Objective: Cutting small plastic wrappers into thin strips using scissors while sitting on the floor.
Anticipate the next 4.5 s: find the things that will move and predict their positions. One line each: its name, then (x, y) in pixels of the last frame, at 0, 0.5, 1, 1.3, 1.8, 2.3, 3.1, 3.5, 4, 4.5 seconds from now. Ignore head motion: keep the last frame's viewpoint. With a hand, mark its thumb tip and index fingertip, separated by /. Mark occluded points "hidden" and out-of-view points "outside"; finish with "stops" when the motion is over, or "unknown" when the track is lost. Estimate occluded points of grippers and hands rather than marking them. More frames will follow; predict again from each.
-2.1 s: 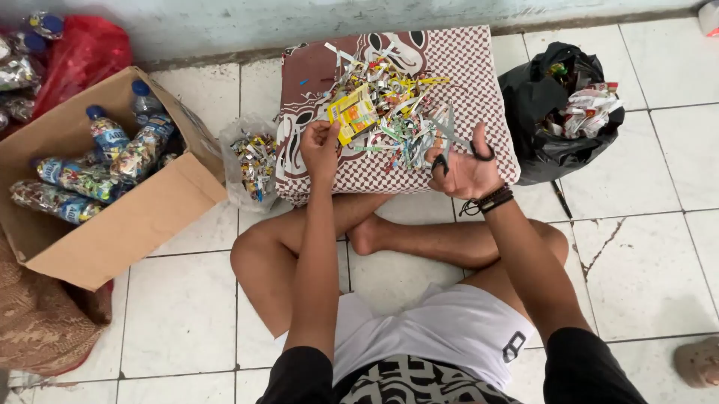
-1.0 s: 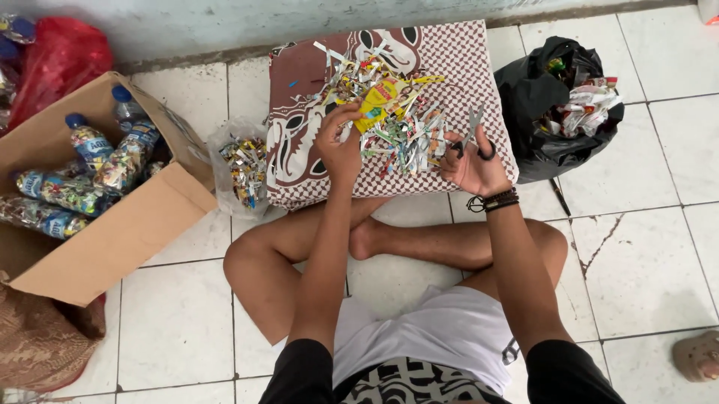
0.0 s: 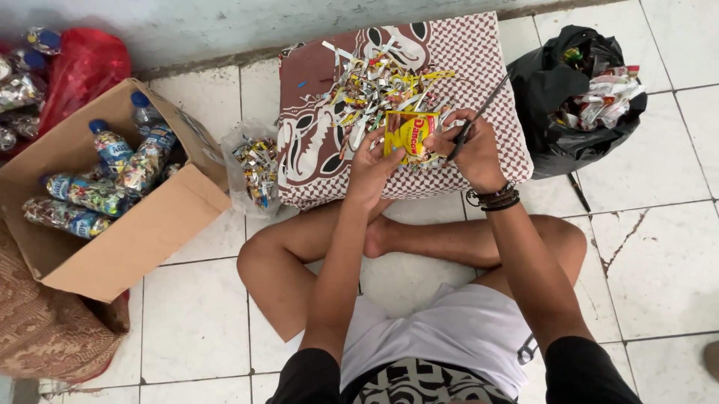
yellow Dancow wrapper: (410, 135) (404, 145) (396, 138) (398, 137) (402, 141) (392, 135) (392, 134) (393, 137) (394, 142) (398, 146)
black-handled scissors: (472, 121) (478, 143) (458, 198) (455, 196) (450, 193) (436, 181) (424, 190) (426, 192) (425, 201) (427, 201)
left hand: (403, 152)/(387, 129) (404, 146)/(404, 139) (398, 151)/(399, 145) (402, 145)/(401, 140) (402, 154)/(399, 145) (403, 142)/(397, 132) (405, 144)/(396, 140) (401, 149)/(397, 143) (409, 150)/(399, 150) (416, 156)/(407, 161)
right hand: (424, 143)/(444, 125) (421, 155)/(441, 145) (466, 212)/(423, 216) (475, 205)/(427, 228) (465, 199)/(424, 225) (441, 184)/(413, 211) (425, 196)/(399, 220) (425, 197)/(402, 226) (429, 201)/(410, 244) (432, 193)/(427, 250)

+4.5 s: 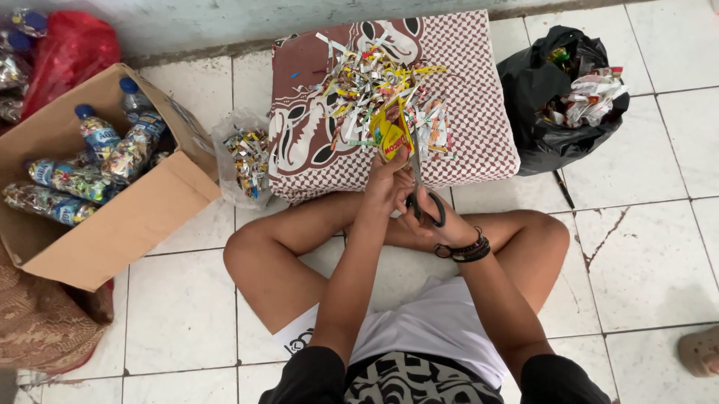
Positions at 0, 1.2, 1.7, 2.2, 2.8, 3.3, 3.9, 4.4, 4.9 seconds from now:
yellow Dancow wrapper: (391, 131) (399, 140) (403, 148) (399, 149) (393, 150) (393, 152) (392, 154) (397, 142) (404, 120)
black-handled scissors: (418, 183) (431, 179) (433, 173) (431, 171) (427, 182) (424, 181) (421, 178) (433, 174) (440, 171)
left hand: (408, 141)/(399, 146) (423, 161)/(414, 149) (429, 167)/(424, 158) (423, 167)/(415, 157) (417, 166)/(409, 153) (420, 169)/(408, 158) (418, 169)/(410, 162) (409, 163)/(398, 150) (389, 138)/(389, 140)
right hand: (423, 174)/(417, 232) (433, 176)/(419, 214) (445, 166)/(419, 200) (447, 163)/(418, 197) (443, 172)/(420, 206) (437, 180)/(419, 211) (432, 174)/(412, 207) (443, 170)/(425, 201) (442, 170)/(429, 199)

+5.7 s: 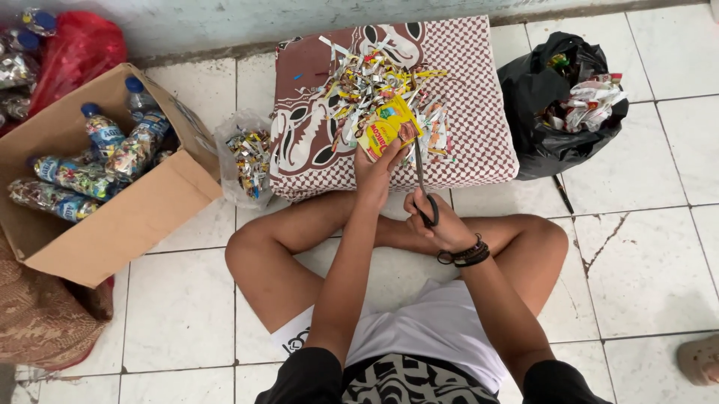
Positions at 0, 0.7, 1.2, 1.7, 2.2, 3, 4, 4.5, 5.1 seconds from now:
yellow Dancow wrapper: (388, 127) (382, 133) (389, 140) (391, 139) (397, 146) (398, 153) (347, 123) stops
black-handled scissors: (421, 184) (420, 191) (427, 189) (426, 187) (430, 185) (429, 179) (407, 200) (474, 167) (482, 151)
left hand: (397, 140)/(379, 129) (403, 145)/(376, 135) (410, 153)/(385, 141) (412, 154)/(389, 139) (420, 168)/(403, 143) (422, 177)/(405, 153) (364, 143)/(344, 125) stops
right hand: (418, 183)/(411, 215) (420, 191)/(411, 221) (429, 186)/(417, 216) (433, 183)/(419, 213) (440, 183)/(424, 212) (437, 177)/(424, 205) (397, 217)/(405, 209) (482, 184)/(480, 163) (492, 169)/(488, 141)

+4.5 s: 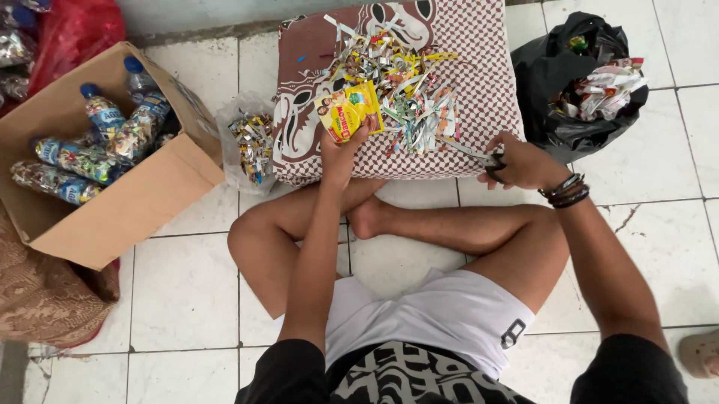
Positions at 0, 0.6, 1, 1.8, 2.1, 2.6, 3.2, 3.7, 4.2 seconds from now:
black-handled scissors: (481, 158) (490, 142) (509, 108) (479, 128) (476, 130) (481, 125) (488, 147) (480, 145) (480, 145)
right hand: (489, 176)/(487, 154) (499, 161)/(496, 132) (502, 132)/(508, 116) (476, 129)/(481, 137) (485, 143)/(480, 130) (495, 122)/(489, 115) (504, 163)/(507, 135) (446, 174)/(450, 167) (322, 246)/(317, 236)

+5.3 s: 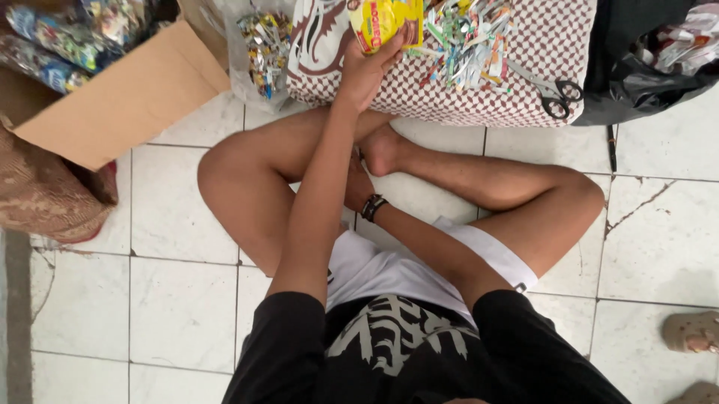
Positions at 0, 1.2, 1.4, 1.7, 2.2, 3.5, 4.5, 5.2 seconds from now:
yellow Dancow wrapper: (385, 19) (388, 10) (390, 11) (389, 15) (399, 20) (394, 28) (396, 39) (429, 33)
black-handled scissors: (544, 88) (544, 88) (544, 88) (548, 96) (550, 106) (523, 137) (460, 123) (469, 105)
thin cut wrapper strip: (359, 157) (546, 24) hidden hidden hidden hidden hidden hidden
left hand: (401, 42)/(397, 29) (405, 33)/(392, 24) (403, 33)/(394, 25) (405, 32)/(396, 26) (412, 39)/(400, 31) (403, 44)/(391, 32) (408, 40)/(402, 26) (423, 50)/(420, 36)
right hand: (358, 121)/(358, 123) (525, 18)/(535, 6) (561, 69)/(571, 56) (565, 99)/(573, 75) (557, 123)/(577, 95) (497, 150)/(505, 132) (447, 139)/(442, 132) (481, 115)/(441, 118)

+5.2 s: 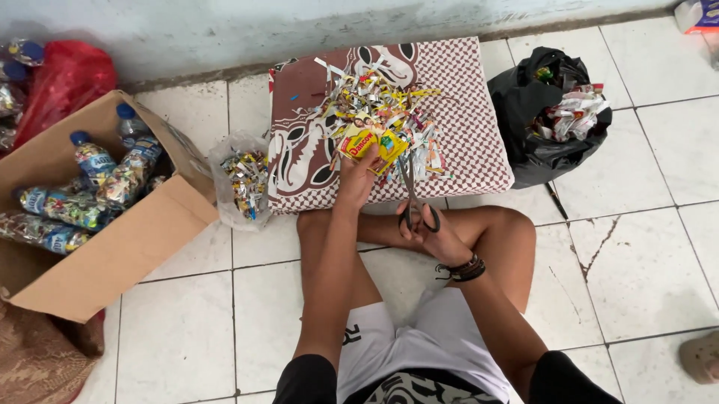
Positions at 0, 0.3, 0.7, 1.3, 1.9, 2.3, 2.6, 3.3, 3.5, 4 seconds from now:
yellow Dancow wrapper: (373, 146) (368, 153) (361, 146) (360, 150) (354, 148) (357, 151) (354, 150) (353, 153) (354, 153) (358, 157)
black-handled scissors: (412, 196) (402, 192) (400, 185) (396, 184) (395, 186) (396, 178) (398, 175) (388, 184) (385, 189) (404, 179)
left hand: (371, 158)/(367, 149) (371, 159)/(366, 148) (368, 148)/(362, 137) (367, 149)/(362, 140) (358, 149)/(354, 140) (364, 152)/(357, 142) (362, 150)/(354, 139) (363, 157)/(356, 146) (365, 155)/(356, 142) (371, 156)/(362, 142)
right hand: (424, 202)/(395, 209) (414, 197)/(388, 203) (418, 192)/(387, 201) (411, 190)/(384, 198) (410, 190)/(382, 202) (409, 184)/(383, 194) (411, 181)/(385, 188) (398, 191)/(377, 195) (392, 196)/(374, 197) (418, 181)/(388, 188)

